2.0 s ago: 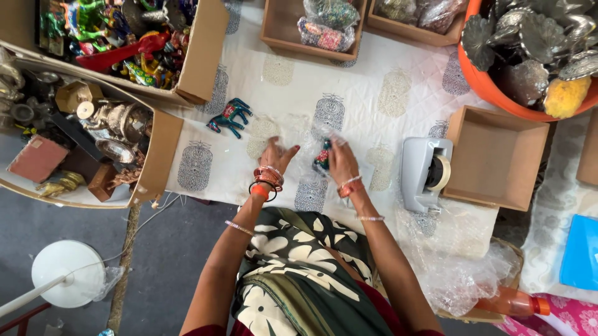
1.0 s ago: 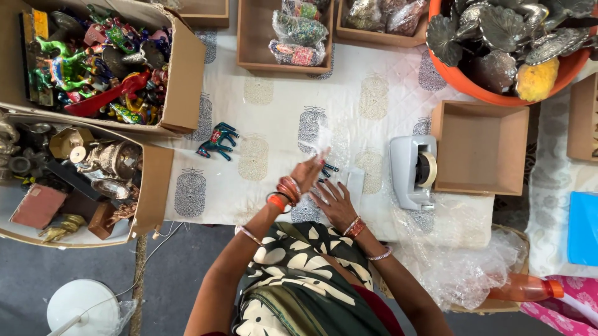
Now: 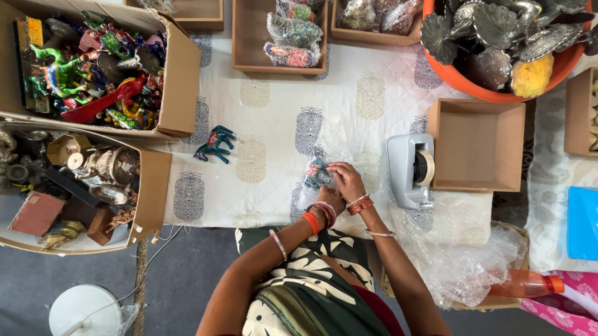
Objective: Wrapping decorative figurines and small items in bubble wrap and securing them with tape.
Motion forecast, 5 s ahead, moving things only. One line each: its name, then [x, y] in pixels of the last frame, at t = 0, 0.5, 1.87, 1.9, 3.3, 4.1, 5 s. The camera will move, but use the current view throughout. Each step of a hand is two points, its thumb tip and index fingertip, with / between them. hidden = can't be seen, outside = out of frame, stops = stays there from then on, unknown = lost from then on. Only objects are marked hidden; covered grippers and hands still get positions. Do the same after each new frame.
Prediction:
teal painted animal figurine: [317, 173] [314, 171] [306, 169] [306, 169] [306, 169] [305, 183] [313, 188]
small clear bubble wrap sheet: [322, 171] [314, 170] [308, 159] [307, 158] [308, 164] [305, 181] [311, 184]
left hand: [336, 206]/[335, 200] [312, 173]/[295, 147] [302, 153]/[299, 139] [302, 151]/[297, 135] [301, 158]/[300, 152] [288, 174]/[293, 172] [303, 192]/[313, 186]
right hand: [334, 172]/[328, 167] [325, 168]/[323, 166] [318, 155]/[310, 138] [318, 155]/[309, 137] [315, 160]/[315, 146] [324, 170]/[316, 169] [316, 198]/[318, 178]

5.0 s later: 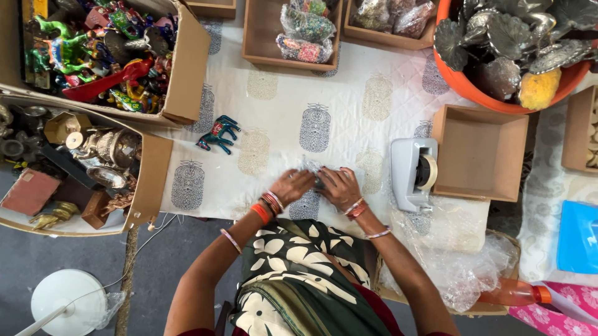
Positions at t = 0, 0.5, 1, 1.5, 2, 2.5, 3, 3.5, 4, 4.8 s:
teal painted animal figurine: [315, 181] [288, 155] [292, 160] [292, 158] [301, 171] [298, 170] [296, 164] [297, 167] [304, 180] [304, 175]
small clear bubble wrap sheet: [312, 177] [290, 152] [294, 156] [294, 157] [304, 165] [303, 164] [301, 157] [304, 157] [313, 171] [312, 175]
left hand: [303, 185]/[314, 180] [290, 182]/[304, 168] [294, 186]/[309, 175] [303, 194]/[307, 175] [308, 193]/[306, 187] [305, 184]/[302, 168] [309, 173]/[275, 147] [305, 179]/[293, 163] [313, 193]/[311, 169] [311, 184]/[303, 153]
right hand: [316, 191]/[320, 172] [331, 182]/[329, 173] [335, 184]/[313, 175] [323, 188]/[308, 182] [313, 187]/[312, 182] [307, 171]/[310, 166] [305, 167]/[311, 160] [311, 172]/[319, 148] [314, 166]/[317, 150] [321, 164]/[319, 156]

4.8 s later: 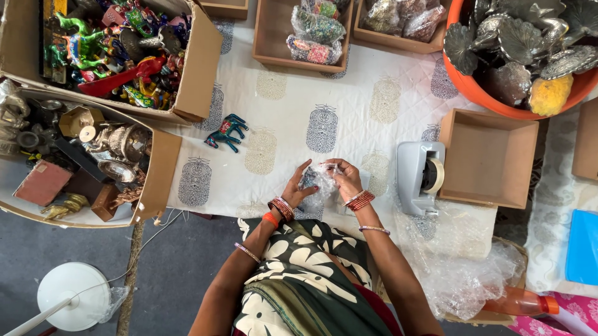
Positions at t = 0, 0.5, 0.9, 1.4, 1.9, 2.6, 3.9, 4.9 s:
teal painted animal figurine: [311, 181] [312, 176] [316, 170] [320, 170] [318, 169] [318, 167] [323, 151] [339, 170]
small clear bubble wrap sheet: [320, 181] [317, 179] [319, 172] [325, 172] [322, 170] [325, 164] [330, 152] [344, 172]
left hand: [318, 190]/[311, 159] [316, 184]/[309, 153] [318, 178]/[318, 147] [326, 176]/[325, 166] [316, 173]/[320, 161] [312, 163]/[317, 146] [328, 157]/[330, 141] [343, 185]/[341, 166]
right hand: [328, 171]/[327, 163] [324, 185]/[317, 170] [328, 184]/[321, 173] [335, 182]/[330, 171] [332, 181]/[323, 169] [315, 195]/[317, 179] [374, 192]/[375, 187] [432, 206]/[429, 198]

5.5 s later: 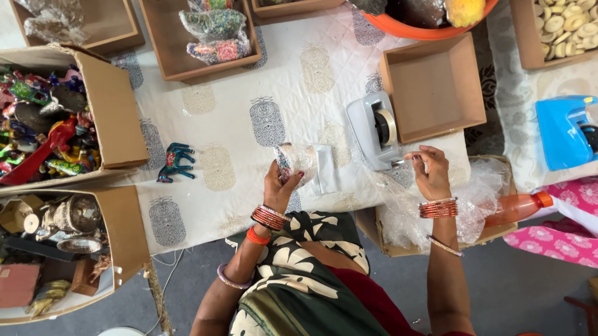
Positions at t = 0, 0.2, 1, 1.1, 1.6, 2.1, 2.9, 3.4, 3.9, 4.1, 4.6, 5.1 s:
teal painted animal figurine: [292, 162] [292, 163] [288, 162] [289, 162] [288, 160] [279, 158] [281, 155] [287, 154] [295, 158] [300, 160] [312, 166] [287, 155]
small clear bubble wrap sheet: [297, 162] [297, 163] [294, 163] [295, 162] [295, 160] [287, 158] [289, 154] [294, 152] [302, 155] [306, 158] [317, 164] [294, 154]
clear tape strip: hidden hidden [394, 170] [394, 171] [393, 174] [388, 183] [310, 174] [308, 168] [309, 167] hidden hidden hidden
left hand: [299, 174]/[292, 158] [301, 175]/[292, 159] [297, 173]/[290, 157] [298, 172]/[291, 157] [296, 171]/[292, 149] [289, 167]/[283, 149] [295, 165]/[280, 147] [301, 167]/[285, 148] [304, 171]/[287, 149] [313, 177]/[292, 149] [312, 186]/[302, 159] [295, 166]/[289, 149]
right hand: [416, 158]/[409, 157] [406, 166]/[404, 163] [401, 176]/[397, 175] [400, 176]/[397, 176] [396, 177]/[396, 177] [392, 184]/[391, 183] [317, 176]/[313, 177] [313, 173]/[309, 172] [312, 172]/[310, 171] [314, 171]/[314, 172] [317, 173]/[317, 161] [309, 165]/[317, 149]

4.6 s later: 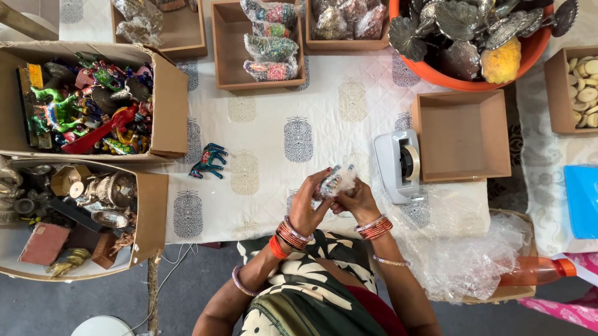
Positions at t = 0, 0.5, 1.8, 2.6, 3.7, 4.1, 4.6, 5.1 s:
teal painted animal figurine: [335, 183] [312, 170] [325, 182] [319, 180] [322, 181] stops
small clear bubble wrap sheet: [339, 182] [319, 170] [331, 183] [324, 182] [327, 182] stops
clear tape strip: hidden hidden hidden [414, 193] [410, 206] [410, 207] [411, 206] [412, 212]
left hand: [333, 199]/[328, 171] [320, 179]/[316, 164] [325, 199]/[316, 177] [321, 195]/[310, 175] [323, 195]/[316, 175] [327, 196]/[320, 175] stops
right hand: [337, 193]/[338, 181] [330, 183]/[341, 170] [423, 200]/[421, 190] [421, 200]/[419, 199] [413, 212]/[412, 210] [415, 211]/[413, 211] [412, 212]/[409, 212] [412, 216]/[412, 212]

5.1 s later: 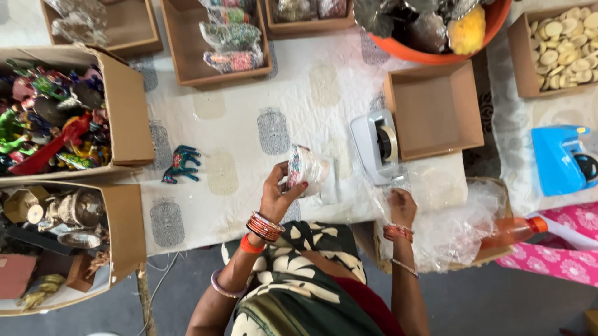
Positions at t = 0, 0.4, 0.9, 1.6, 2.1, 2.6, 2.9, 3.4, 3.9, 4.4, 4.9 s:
teal painted animal figurine: [303, 170] [311, 171] [313, 179] [318, 182] [321, 188] [322, 193] [315, 179] [314, 174] [311, 181] [308, 175] hidden
small clear bubble wrap sheet: [308, 171] [317, 174] [316, 183] [320, 185] [324, 190] [325, 196] [320, 185] [316, 175] [313, 181] [310, 174] hidden
clear tape strip: [392, 189] [396, 180] [327, 182] [321, 182] hidden hidden hidden hidden hidden hidden hidden
left hand: [304, 185]/[296, 164] [313, 188]/[301, 162] [315, 193]/[310, 173] [318, 198]/[315, 176] [321, 205]/[314, 171] [324, 208]/[317, 178] [306, 190]/[298, 163] [295, 176]/[295, 163] [298, 175]/[298, 161] [292, 170]/[302, 167] [189, 179]/[181, 153]
right hand: [393, 193]/[393, 189] [405, 185]/[405, 182] [330, 188]/[327, 188] [326, 189]/[325, 183] [326, 195]/[343, 149] [342, 171]/[352, 141] [359, 162]/[357, 149] [353, 169]/[347, 159] [319, 193]/[316, 163] [316, 184]/[311, 180] [319, 164]/[317, 148]

